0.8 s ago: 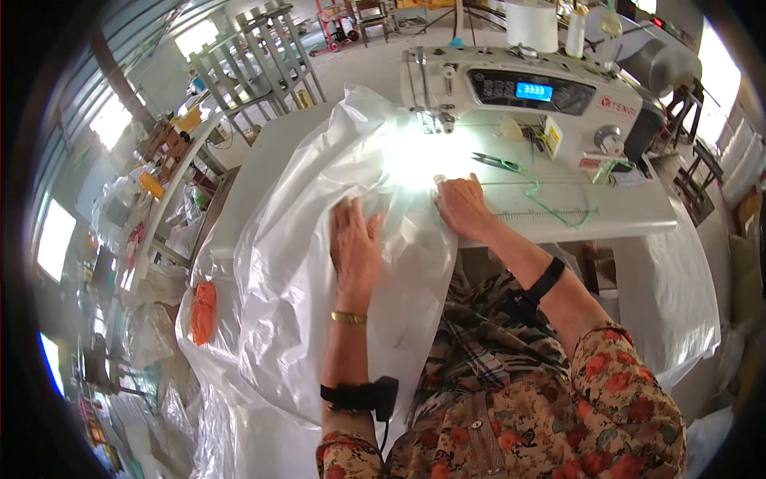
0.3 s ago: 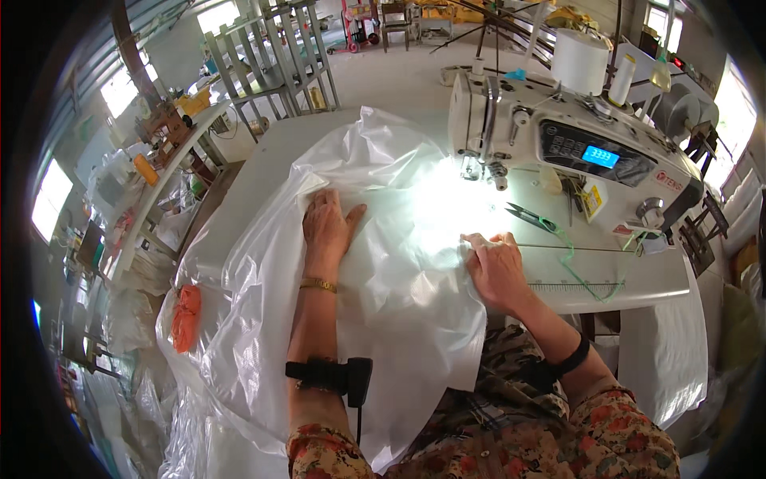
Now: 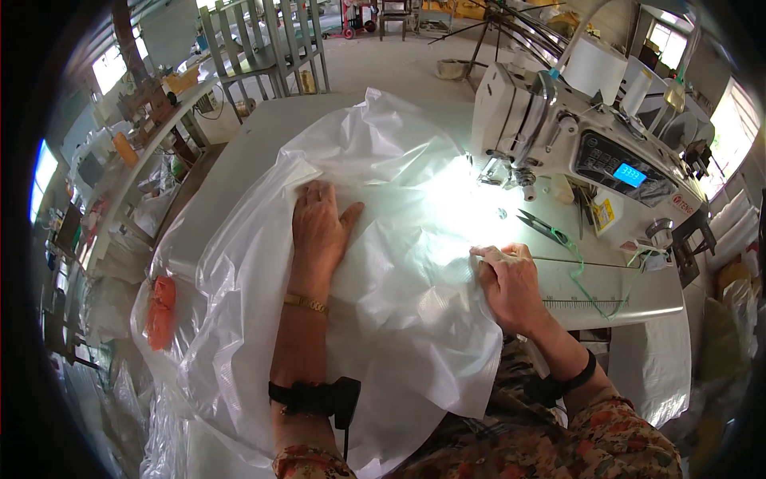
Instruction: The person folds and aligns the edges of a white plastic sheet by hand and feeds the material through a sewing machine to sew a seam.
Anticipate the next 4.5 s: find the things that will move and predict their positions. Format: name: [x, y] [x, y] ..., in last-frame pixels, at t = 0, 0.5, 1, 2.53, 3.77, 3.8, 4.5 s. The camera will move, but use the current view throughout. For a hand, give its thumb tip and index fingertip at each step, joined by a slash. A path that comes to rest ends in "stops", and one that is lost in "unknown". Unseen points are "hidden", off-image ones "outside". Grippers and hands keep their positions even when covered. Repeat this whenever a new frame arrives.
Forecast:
white translucent plastic sheet: [347, 281] [353, 270] [349, 272] [353, 269] [373, 260] [378, 260] [368, 244]
left hand: [358, 203]/[329, 185] [375, 183]/[366, 164] [459, 158]/[457, 154] [449, 174]/[444, 170] [442, 170]/[446, 164] [442, 172]/[447, 167] [440, 229]/[437, 228]

